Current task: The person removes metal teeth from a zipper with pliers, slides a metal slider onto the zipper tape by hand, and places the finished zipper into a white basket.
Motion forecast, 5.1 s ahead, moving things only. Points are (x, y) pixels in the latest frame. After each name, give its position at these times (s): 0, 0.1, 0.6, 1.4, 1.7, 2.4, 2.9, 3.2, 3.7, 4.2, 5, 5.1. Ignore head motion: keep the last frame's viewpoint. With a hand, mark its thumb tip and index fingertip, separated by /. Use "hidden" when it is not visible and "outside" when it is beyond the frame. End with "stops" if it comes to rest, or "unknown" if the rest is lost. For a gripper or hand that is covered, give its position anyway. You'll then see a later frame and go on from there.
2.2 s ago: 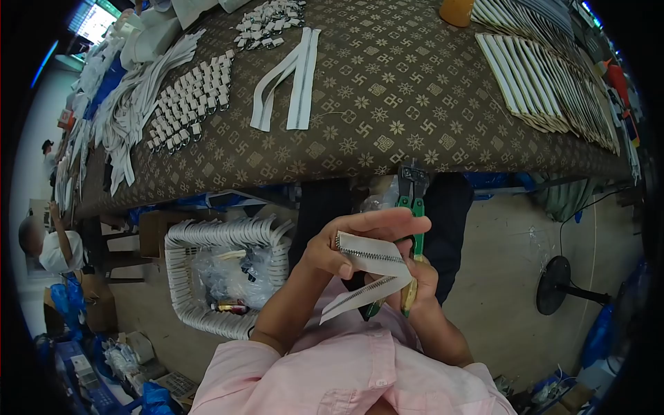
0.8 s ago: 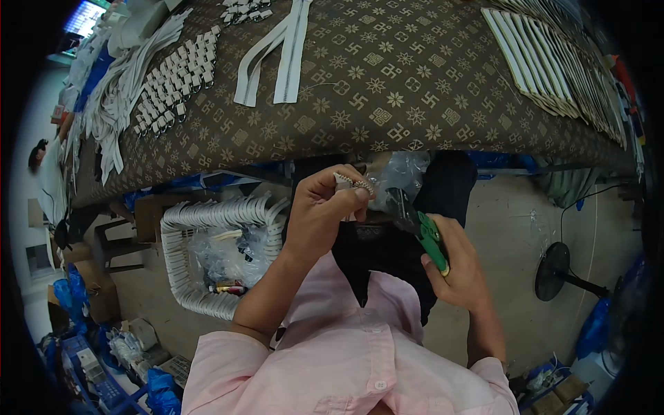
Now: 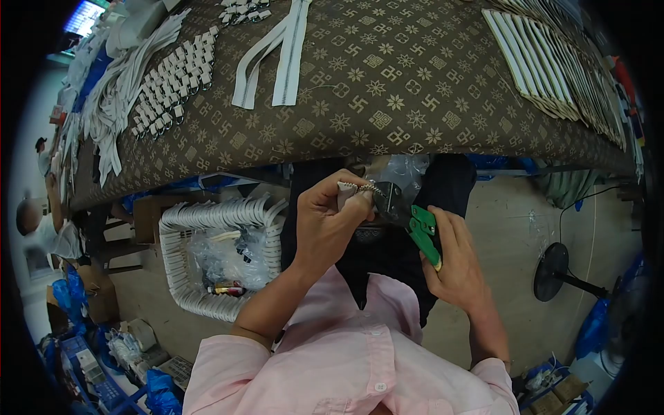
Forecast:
green-handled pliers: (417, 224) (417, 226) (422, 227) (422, 227) (421, 227) (420, 230) (450, 224) (442, 213) (492, 63) (485, 69) stops
white zipper: (355, 193) (355, 194) (363, 192) (363, 186) (364, 189) (365, 191) (352, 188) (348, 186) (263, 152) (291, 40) (297, 51) (297, 51)
left hand: (366, 192)/(374, 193) (368, 193)/(377, 192) (377, 193)/(385, 194) (379, 187)/(382, 191) (381, 191)/(386, 193) (381, 191)/(384, 197) (362, 181)/(375, 187) (361, 184)/(369, 188) (253, 120)/(272, 129) outside (206, 226)/(215, 229) (239, 248)/(246, 250)
right hand: (433, 255)/(434, 208) (433, 258)/(434, 212) (433, 256)/(434, 222) (429, 260)/(430, 222) (430, 258)/(429, 224) (434, 256)/(433, 231) (438, 252)/(443, 227) (459, 251)/(471, 213) (505, 90)/(517, 56) (460, 185)/(463, 173) (425, 169)/(425, 164) (426, 168)/(429, 163)

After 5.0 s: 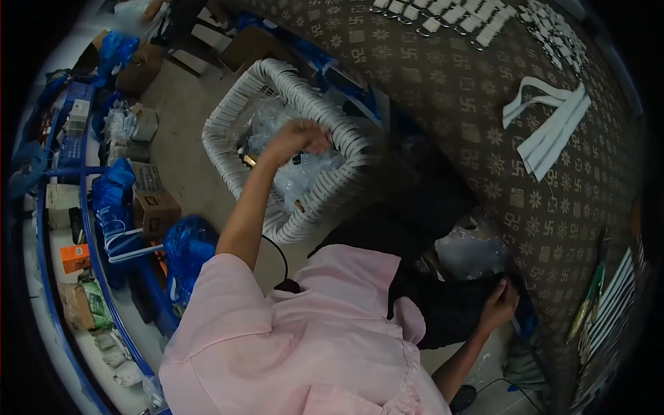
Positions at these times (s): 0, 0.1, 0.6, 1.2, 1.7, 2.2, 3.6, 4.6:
white zipper: hidden hidden hidden hidden hidden hidden (585, 258) (542, 379)
bunch of white zippers: hidden hidden hidden (342, 132) (349, 144) (325, 126) (582, 247) (579, 247)
left hand: (325, 128)/(327, 136) (319, 163)/(320, 170) (376, 151)/(378, 134) (372, 143)/(362, 130) (370, 169)/(370, 153) (323, 135)/(318, 132) (611, 228)/(618, 186) (522, 373)/(546, 387)
right hand: (504, 282)/(507, 278) (504, 281)/(507, 278) (504, 277)/(509, 276) (502, 262)/(507, 266) (503, 265)/(508, 264) (501, 265)/(505, 260) (599, 252)/(599, 252) (559, 378)/(572, 363)

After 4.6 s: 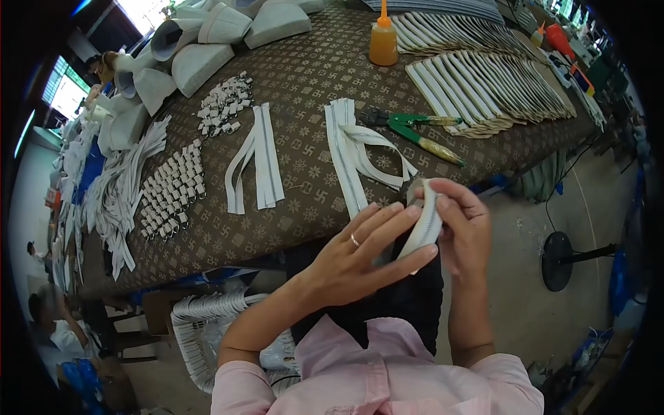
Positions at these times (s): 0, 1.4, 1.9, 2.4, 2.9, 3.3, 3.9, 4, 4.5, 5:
white zipper: (423, 228) (373, 248) (358, 247) (357, 254) (358, 263) (370, 266) (361, 256) (352, 256) (330, 251) (344, 256)
left hand: (397, 258)/(418, 230) (358, 251)/(359, 243) (349, 252)/(351, 239) (350, 259)/(351, 249) (351, 261)/(349, 256) (362, 266)/(362, 261) (355, 254)/(351, 249) (347, 257)/(343, 252) (330, 252)/(335, 250) (343, 254)/(342, 253)
right hand: (443, 198)/(433, 180) (368, 251)/(367, 246) (361, 254)/(361, 246) (360, 261)/(361, 252) (366, 264)/(362, 251) (378, 267)/(377, 257) (368, 256)/(368, 253) (358, 259)/(359, 256) (343, 249)/(345, 250) (362, 256)/(362, 253)

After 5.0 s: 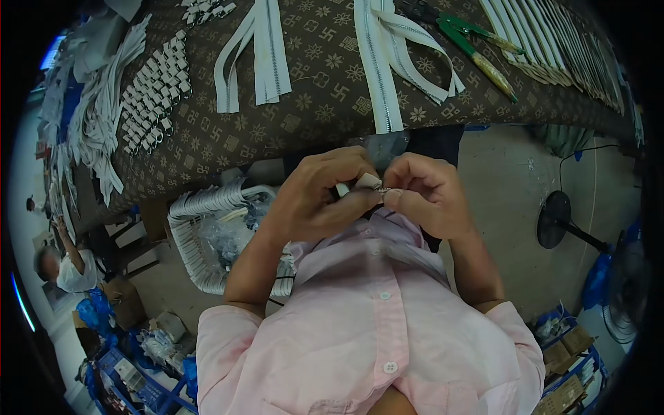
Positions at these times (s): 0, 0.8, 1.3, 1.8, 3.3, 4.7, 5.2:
green-handled pliers: (460, 33) (460, 33) (460, 33) (460, 33) (460, 33) (465, 181) (410, 201)
white zipper: (368, 185) (385, 168) (381, 163) (392, 178) (407, 187) (348, 166) (350, 165)
left hand: (369, 184)/(367, 181) (382, 169)/(387, 169) (383, 179)/(379, 170) (379, 186)/(379, 177) (402, 188)/(397, 183) (356, 161)/(366, 162) (358, 169)/(363, 171)
right hand: (391, 189)/(392, 184) (406, 173)/(400, 163) (391, 166)/(394, 157) (407, 178)/(412, 172) (415, 190)/(423, 187) (454, 192)/(463, 158) (419, 233)/(419, 191)

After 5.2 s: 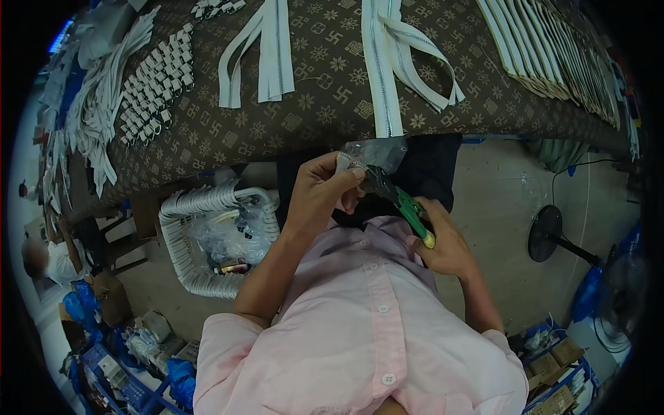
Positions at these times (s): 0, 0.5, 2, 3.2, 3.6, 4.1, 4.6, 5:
green-handled pliers: (407, 206) (408, 205) (413, 214) (414, 158) (414, 167) (412, 201) (397, 205) (403, 208)
white zipper: (350, 166) (353, 168) (355, 174) (353, 190) (369, 234) (324, 172) (329, 173) (335, 177)
left hand: (358, 170)/(362, 173) (359, 172)/(366, 174) (352, 169)/(357, 174) (335, 171)/(356, 139) (359, 234)/(384, 184) (336, 169)/(350, 168) (341, 174)/(348, 186) (345, 178)/(352, 190)
right hand: (414, 239)/(416, 197) (419, 239)/(424, 199) (420, 254)/(420, 217) (371, 200)/(375, 182) (398, 222)/(377, 194) (418, 237)/(418, 195) (414, 243)/(412, 199) (420, 239)/(418, 200)

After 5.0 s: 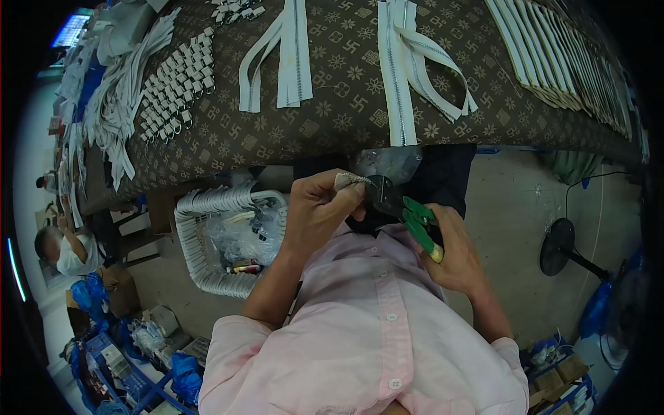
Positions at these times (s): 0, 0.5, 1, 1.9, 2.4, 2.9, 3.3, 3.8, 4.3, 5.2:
green-handled pliers: (414, 216) (415, 218) (410, 222) (445, 216) (418, 220) (420, 223) (420, 225) (426, 219) (501, 179) (518, 53)
white zipper: (349, 183) (353, 184) (355, 183) (339, 185) (359, 183) (363, 184) (363, 185) (364, 182) (342, 175) (289, 41)
left hand: (358, 184)/(365, 196) (362, 187)/(369, 194) (364, 184)/(364, 187) (349, 186)/(346, 194) (372, 184)/(370, 189) (374, 186)/(374, 191) (375, 187)/(376, 193) (376, 185)/(377, 192) (345, 170)/(358, 168) outside
right hand: (429, 247)/(429, 209) (433, 250)/(430, 215) (420, 249)/(419, 226) (436, 245)/(452, 215) (428, 251)/(432, 215) (431, 256)/(435, 217) (434, 259)/(435, 222) (422, 258)/(421, 233) (488, 212)/(511, 178) (464, 54)/(471, 42)

